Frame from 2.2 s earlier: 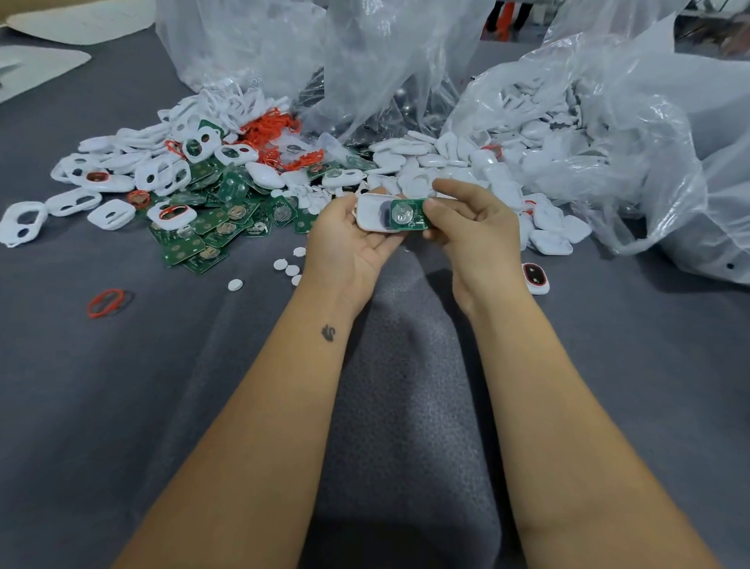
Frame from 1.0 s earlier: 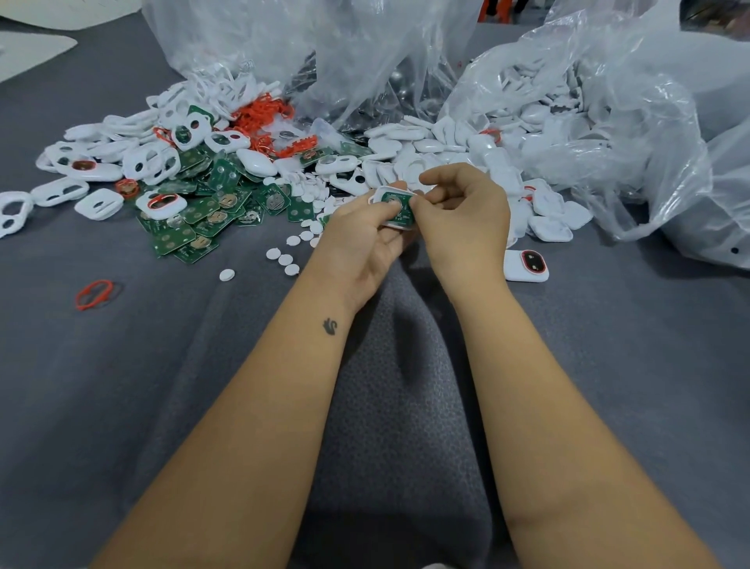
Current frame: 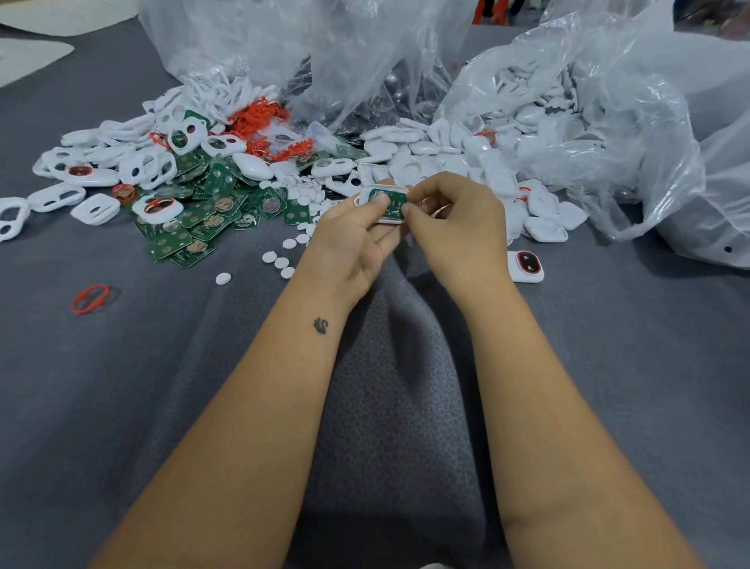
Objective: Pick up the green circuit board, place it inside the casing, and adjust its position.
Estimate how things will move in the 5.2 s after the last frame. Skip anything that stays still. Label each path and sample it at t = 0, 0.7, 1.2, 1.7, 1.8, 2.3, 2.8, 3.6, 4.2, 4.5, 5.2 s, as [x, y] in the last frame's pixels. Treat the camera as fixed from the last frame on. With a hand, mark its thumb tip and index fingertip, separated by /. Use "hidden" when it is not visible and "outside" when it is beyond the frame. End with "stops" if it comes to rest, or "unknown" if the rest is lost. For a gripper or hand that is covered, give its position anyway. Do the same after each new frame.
green circuit board: [389, 204] [394, 209] [393, 201] [378, 199] [375, 198] [375, 199] [378, 201] stops
white back cover: hidden hidden hidden hidden hidden hidden hidden hidden [495, 222] [487, 202] [496, 215]
left hand: [389, 203]/[401, 194] [396, 212]/[407, 198] [389, 203]/[403, 195] [375, 203]/[386, 192] [375, 204]/[386, 193] [363, 197]/[386, 191] [369, 199]/[391, 195] [370, 195]/[391, 189] [378, 197]/[388, 192] [380, 199]/[391, 193] [381, 200]/[395, 195]
right hand: [408, 208]/[403, 199] [412, 195]/[414, 187] [457, 185]/[438, 184] [401, 199]/[403, 193] [402, 201]/[406, 194] [406, 224]/[387, 207] [407, 219]/[379, 198] [472, 194]/[451, 173] [492, 240]/[508, 212] [492, 221]/[508, 229] [485, 225]/[502, 200]

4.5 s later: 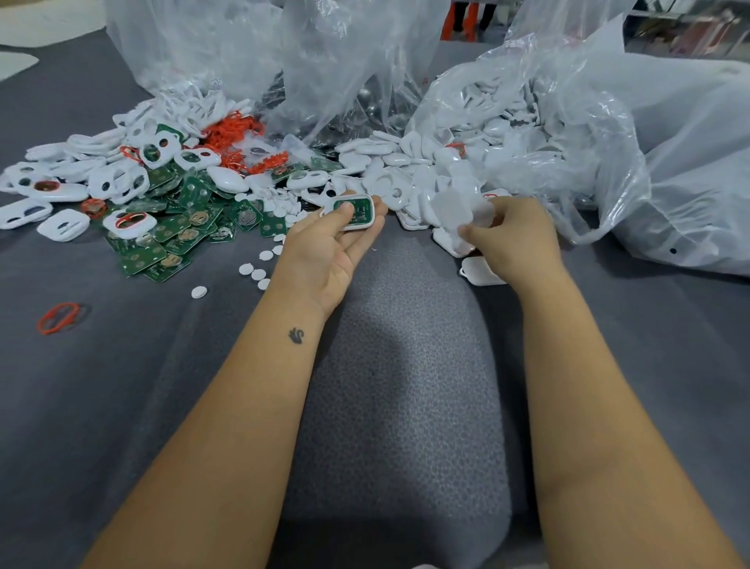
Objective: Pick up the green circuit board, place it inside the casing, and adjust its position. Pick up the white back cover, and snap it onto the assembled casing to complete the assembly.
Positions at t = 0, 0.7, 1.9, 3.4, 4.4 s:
white back cover: [457, 211] [466, 223] [380, 193] [365, 215] [358, 208]
left hand: [354, 210]/[365, 204] [355, 211]/[368, 205] [356, 206]/[362, 189] [338, 195]/[376, 204] [344, 203]/[365, 197]
right hand: [462, 229]/[478, 236] [456, 233]/[471, 208] [383, 220]/[393, 180] [380, 237]/[371, 204] [396, 197]/[387, 214]

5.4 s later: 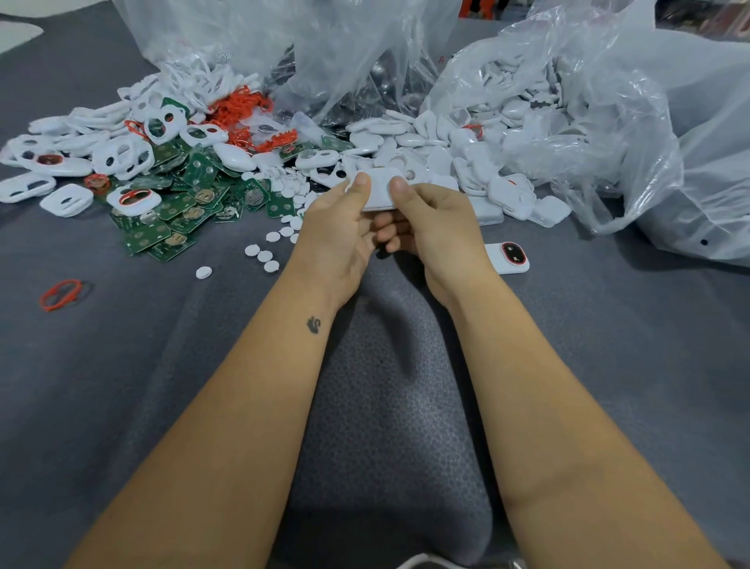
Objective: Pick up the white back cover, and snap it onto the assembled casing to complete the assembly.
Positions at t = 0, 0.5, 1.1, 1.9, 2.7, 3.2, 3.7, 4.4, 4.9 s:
white device casing: [376, 194] [391, 174] [390, 213] [392, 175] [394, 188] [390, 177] [393, 175] [405, 167] [392, 187]
white back cover: [377, 189] [391, 169] [390, 216] [392, 172] [394, 185] [390, 175] [395, 180] [405, 164] [393, 184]
left hand: [366, 179]/[391, 186] [390, 190]/[389, 162] [392, 190]/[396, 193] [374, 179]/[383, 159] [379, 169]/[399, 163] [376, 189]/[396, 153] [361, 185]/[382, 148] [389, 176]/[391, 150] [376, 172]/[376, 168]
right hand: [392, 181]/[379, 210] [398, 189]/[402, 148] [404, 188]/[397, 187] [384, 186]/[382, 157] [391, 176]/[379, 161] [380, 185]/[384, 144] [396, 196]/[387, 161] [395, 178]/[401, 143] [387, 190]/[393, 153]

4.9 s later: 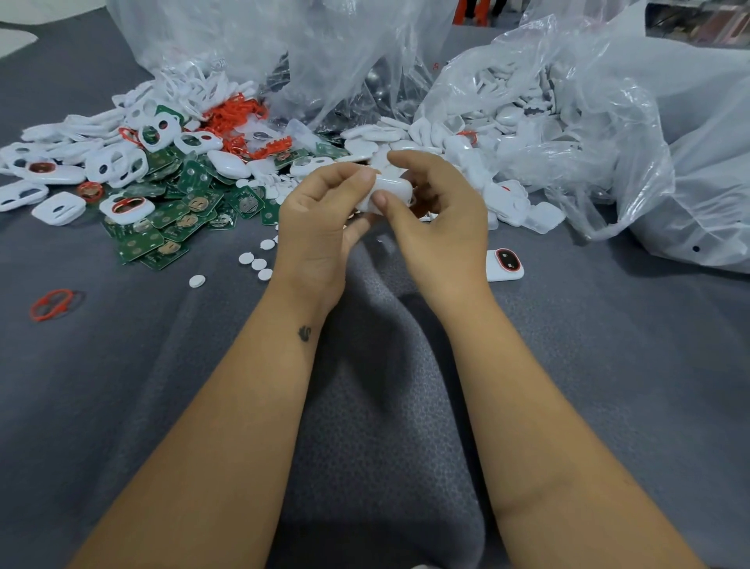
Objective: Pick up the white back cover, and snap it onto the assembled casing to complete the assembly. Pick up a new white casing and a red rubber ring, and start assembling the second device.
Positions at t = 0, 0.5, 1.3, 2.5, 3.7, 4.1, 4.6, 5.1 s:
white device casing: [386, 195] [396, 198] [669, 310] hidden hidden hidden hidden hidden
white casing with red and black face: [229, 165] [229, 165] [229, 165] [229, 165] [232, 160] [274, 132] [69, 107] [49, 200]
second green circuit board: [271, 214] [271, 214] [271, 214] [325, 219] [313, 219] stops
left hand: [370, 180]/[370, 177] [373, 194]/[376, 176] [607, 317]/[653, 286] [189, 199]/[158, 162] [221, 165]/[228, 151] [264, 151]/[276, 140] [78, 123]/[75, 154] [25, 200]/[48, 179]
right hand: [381, 198]/[386, 161] [394, 192]/[400, 177] [647, 315]/[644, 294] [332, 227]/[323, 206] [334, 218]/[322, 227] [342, 207]/[338, 178] [341, 213]/[329, 210] [341, 212]/[326, 212]

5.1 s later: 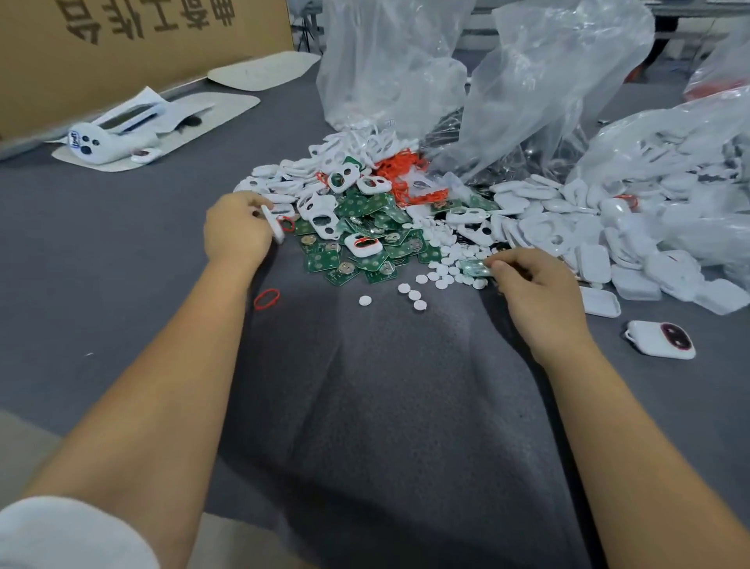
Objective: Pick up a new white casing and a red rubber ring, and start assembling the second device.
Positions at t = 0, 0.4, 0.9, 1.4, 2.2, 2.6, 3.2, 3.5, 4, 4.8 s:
empty white casing with holes: hidden hidden [407, 170] [406, 208] [432, 197] [501, 218] [505, 241] [496, 238] [514, 238] [539, 254]
red rubber ring: hidden hidden hidden hidden [498, 197] [537, 257] [525, 303] [530, 312] [570, 252] [578, 248]
red rubber ring: hidden hidden hidden hidden [492, 203] [533, 263] [528, 275] [528, 275] [528, 275] hidden
left hand: [256, 221]/[270, 207] [317, 208]/[340, 184] [396, 185]/[406, 175] [406, 222]/[417, 212] [419, 210]/[431, 206] [496, 224]/[491, 224] [500, 238]/[492, 242] [492, 239]/[489, 237] [509, 238]/[512, 233] [518, 266]/[546, 237]
right hand: [495, 261]/[481, 260] [496, 260]/[483, 260] [498, 260]/[484, 252] [457, 195]/[443, 178] [509, 192]/[502, 182] [549, 255]/[547, 249] [539, 297]/[513, 294] [534, 318]/[516, 297] [559, 270]/[564, 241] [586, 254]/[578, 234]

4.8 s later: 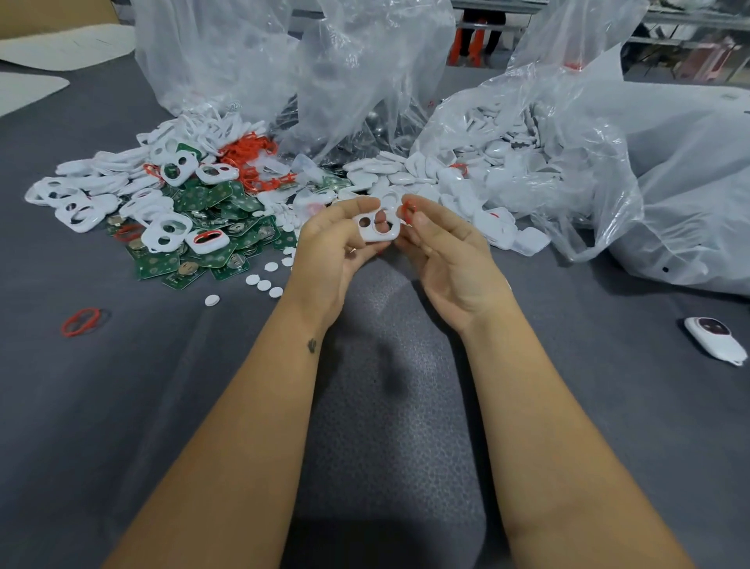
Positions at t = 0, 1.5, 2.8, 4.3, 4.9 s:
red rubber ring: [405, 214] [390, 235] [390, 221] [383, 238] [397, 216]
left hand: [362, 238]/[380, 207] [362, 219]/[380, 207] [388, 230]/[381, 204] [370, 228]/[384, 220] [361, 219]/[372, 213]
right hand: [412, 218]/[403, 201] [386, 239]/[386, 224] [401, 223]/[391, 218] [381, 246]/[378, 218] [398, 235]/[399, 200]

